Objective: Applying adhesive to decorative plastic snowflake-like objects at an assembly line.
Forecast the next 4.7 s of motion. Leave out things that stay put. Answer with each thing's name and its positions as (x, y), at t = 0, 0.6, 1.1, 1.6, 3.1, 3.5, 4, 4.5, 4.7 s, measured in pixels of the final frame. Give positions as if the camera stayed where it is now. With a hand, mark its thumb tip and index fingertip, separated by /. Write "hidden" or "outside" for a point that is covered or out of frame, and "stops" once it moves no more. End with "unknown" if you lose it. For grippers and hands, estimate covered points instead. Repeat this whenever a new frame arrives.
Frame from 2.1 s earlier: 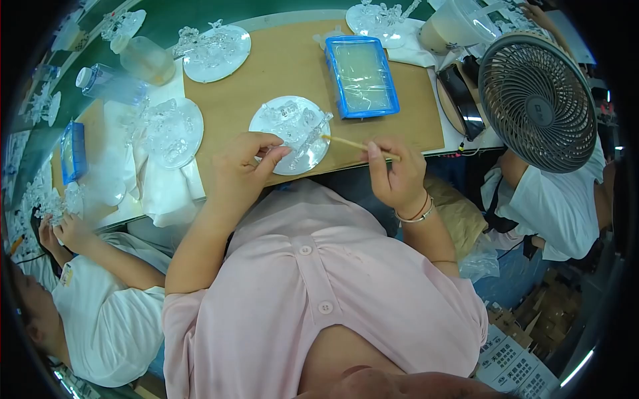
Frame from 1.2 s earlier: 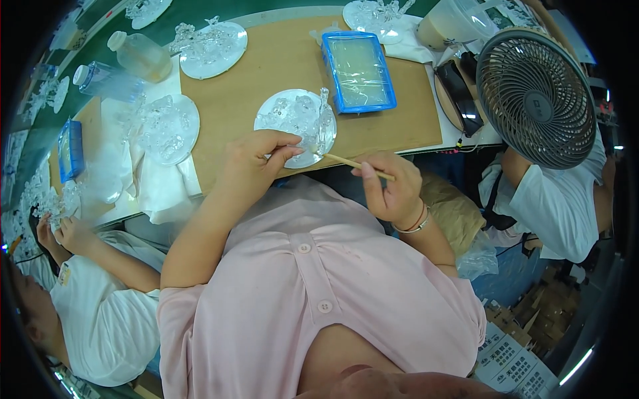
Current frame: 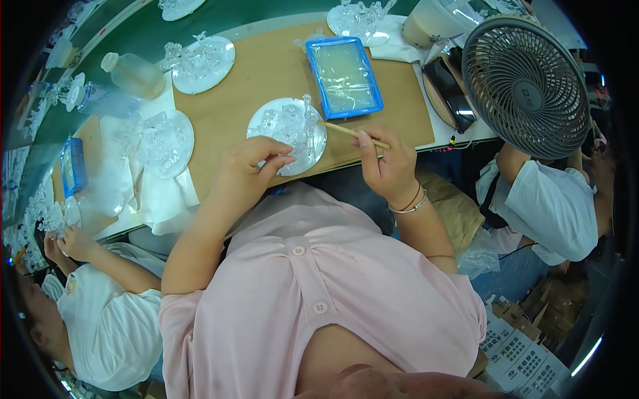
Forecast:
wooden glue brush: (354, 134) (403, 170) (419, 158) (425, 155) (428, 145) (422, 148) (419, 139) stops
clear cross ornament on white disc: (288, 135) outside hidden hidden hidden hidden hidden hidden hidden
clear cross ornament on white disc: (356, 22) (356, 22) (358, 33) outside (254, 138) stops
clear cross ornament on white disc: (182, 6) (182, 6) (182, 6) (182, 6) outside (252, 41) (270, 39) stops
clear cross ornament on white disc: (73, 92) (73, 92) (73, 92) (73, 92) (73, 92) (73, 92) (73, 92) (73, 92) outside
left hand: (286, 160)/(287, 151) outside (392, 4)/(407, 5) outside outside (267, 10)/(254, 4) outside outside outside
right hand: (367, 134)/(364, 132) (430, 181)/(430, 173) (446, 181)/(445, 168) (458, 178)/(454, 166) (461, 169)/(460, 157) (458, 170)/(452, 158) (458, 162)/(452, 150) stops

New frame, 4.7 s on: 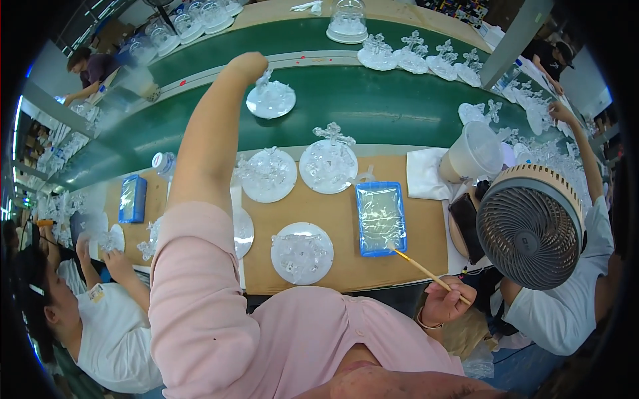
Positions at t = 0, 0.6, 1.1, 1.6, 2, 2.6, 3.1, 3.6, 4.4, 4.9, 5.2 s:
wooden glue brush: (431, 275) (428, 283) (426, 299) (423, 310) (422, 278) (427, 236) (434, 229) (445, 238) (438, 187) (394, 225) (401, 229)
blue glue tray: (381, 218) (381, 218) (381, 218) (381, 218) (381, 218) (381, 218) (385, 221) (400, 221) (402, 190) stops
clear cross ornament on white disc: (271, 98) (217, 203) (145, 285) (214, 313) (254, 266) hidden hidden hidden hidden (272, 275) (270, 278)
left hand: (253, 73)/(253, 73) (110, 198)/(124, 181) (111, 254)/(105, 248) (196, 233)/(199, 230) (222, 243)/(221, 239) (294, 223)/(317, 196) (342, 186)/(367, 177) (379, 166)/(405, 149) (321, 251)/(355, 196) (251, 225)/(237, 198) (249, 217)/(255, 195)
right hand: (455, 296)/(454, 284) (460, 310)/(458, 294) (456, 325)/(454, 308) (450, 338)/(453, 321) (434, 324)/(438, 306) (362, 264)/(401, 242) (366, 250)/(402, 234) (378, 253)/(414, 239) (382, 219)/(413, 196) (384, 259)/(385, 252) (386, 262)/(385, 255)

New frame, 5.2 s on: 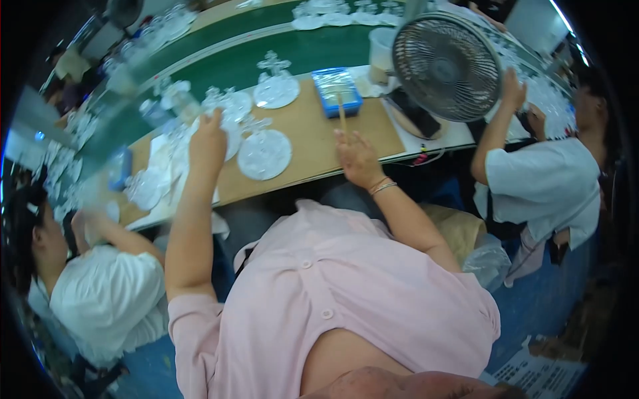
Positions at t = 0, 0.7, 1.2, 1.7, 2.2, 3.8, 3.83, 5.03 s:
wooden glue brush: (342, 120) (346, 132) (357, 131) hidden hidden (359, 127) (359, 123) (346, 90)
clear cross ornament on white disc: (264, 154) (264, 154) (264, 154) (264, 154) (264, 154) (264, 154) (264, 154) (276, 140)
clear cross ornament on white disc: (228, 140) (156, 92) (153, 174) (184, 176) (182, 183) stops
left hand: (215, 131)/(218, 113) (131, 108)/(127, 91) (137, 171)/(135, 156) (175, 175)/(174, 163) (185, 185)/(160, 180) (270, 132)/(260, 121) (266, 135)/(256, 124) (250, 144)/(248, 133)
right hand: (342, 155)/(337, 146) (344, 165)/(339, 156) (354, 158)/(346, 151) (357, 152)/(350, 143) (348, 153)/(341, 142) (361, 158)/(352, 149) (364, 155)/(356, 144) (349, 79)/(354, 82)

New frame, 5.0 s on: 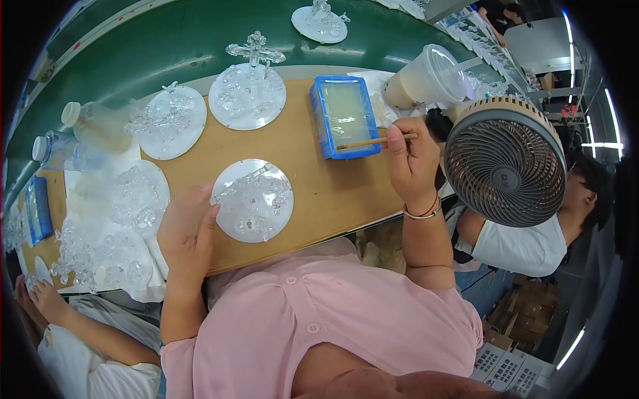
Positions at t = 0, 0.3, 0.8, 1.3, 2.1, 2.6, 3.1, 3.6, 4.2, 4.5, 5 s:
wooden glue brush: (376, 141) (381, 140) (393, 139) (399, 145) (329, 205) (303, 203) (286, 215) (255, 192) (302, 187) (328, 161) (325, 189)
clear cross ornament on white disc: (253, 199) (254, 199) (268, 192) (256, 192) (257, 191) (257, 191) (254, 193) (254, 193) (258, 190) stops
left hand: (212, 207)/(207, 191) (219, 200)/(216, 190) (236, 193)/(234, 181) (223, 194)/(218, 181) (222, 195)/(220, 182) (225, 194)/(223, 183) (227, 193)/(228, 185) (225, 196)/(229, 186) (233, 191)/(234, 178) (228, 188)/(230, 178) (226, 187)/(222, 178)
right hand: (389, 128)/(391, 130) (394, 130)/(396, 132) (409, 125)/(410, 130) (428, 129)/(426, 137) (346, 202)/(352, 196) (312, 195)/(321, 198) (295, 217)/(304, 212) (264, 209)/(270, 204) (313, 183)/(321, 182) (334, 152)/(338, 152) (338, 204)/(346, 197)

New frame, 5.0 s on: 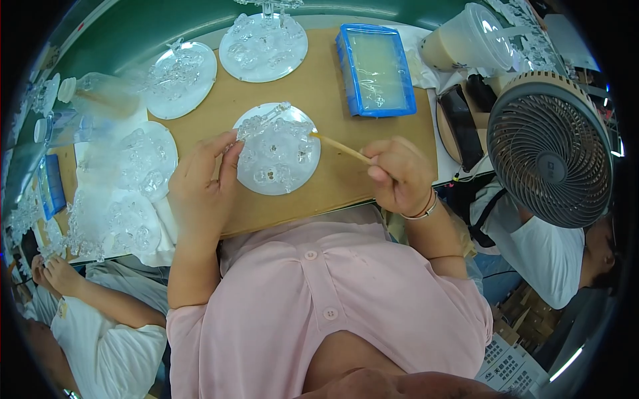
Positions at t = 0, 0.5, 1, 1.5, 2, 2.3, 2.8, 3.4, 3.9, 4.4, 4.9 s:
wooden glue brush: (349, 151) (347, 176) (348, 192) (336, 198) (372, 181) (443, 149) (433, 121) (365, 156) (361, 172) (348, 186) (343, 197)
clear cross ornament on white disc: (277, 148) (274, 149) (272, 154) (272, 154) (271, 159) (268, 151) (270, 146) stops
left hand: (237, 145)/(232, 136) (234, 151)/(229, 142) (231, 159)/(224, 152) (239, 170)/(222, 130) (236, 195)/(248, 135) (256, 200)/(232, 142) (275, 192)/(240, 135) (282, 191)/(241, 135) (288, 191)/(250, 136) (290, 192)/(250, 134) (267, 177)/(246, 136)
right hand: (365, 169)/(374, 162) (358, 201)/(369, 195) (364, 204)/(372, 196) (354, 212)/(362, 208) (393, 185)/(397, 181) (485, 164)/(479, 158) (457, 120)/(454, 119) (383, 151)/(390, 151) (376, 165)/(382, 168) (365, 192)/(372, 190) (361, 200)/(367, 202)

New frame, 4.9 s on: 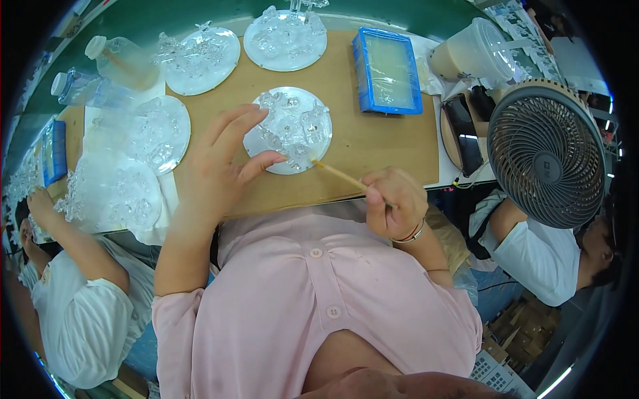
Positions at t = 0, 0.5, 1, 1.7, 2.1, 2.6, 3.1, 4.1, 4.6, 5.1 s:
wooden glue brush: (351, 181) (322, 183) (331, 197) (397, 185) (429, 187) (435, 191) (433, 194) (362, 191) (411, 183) (429, 116)
clear cross ornament on white disc: (288, 130) (284, 135) (286, 139) (292, 143) (292, 143) (292, 143) (292, 143) (298, 148) (316, 152) (317, 143)
clear cross ornament on white disc: (103, 24) (103, 24) (103, 24) (103, 24) outside outside (193, 58) (187, 120) stops
left hand: (279, 156)/(264, 114) (271, 157)/(258, 135) (296, 173)/(283, 165) (285, 67)/(268, 63) outside outside (183, 141)/(164, 137) (284, 189)/(296, 170) (307, 189)/(317, 167) (320, 183)/(324, 159)
right hand: (369, 185)/(375, 186) (339, 197)/(345, 195) (349, 205)/(358, 205) (431, 188)/(429, 184) (465, 206)/(458, 196) (470, 210)/(463, 199) (473, 222)/(468, 209) (383, 184)/(388, 186) (426, 186)/(426, 184) (445, 112)/(447, 113)

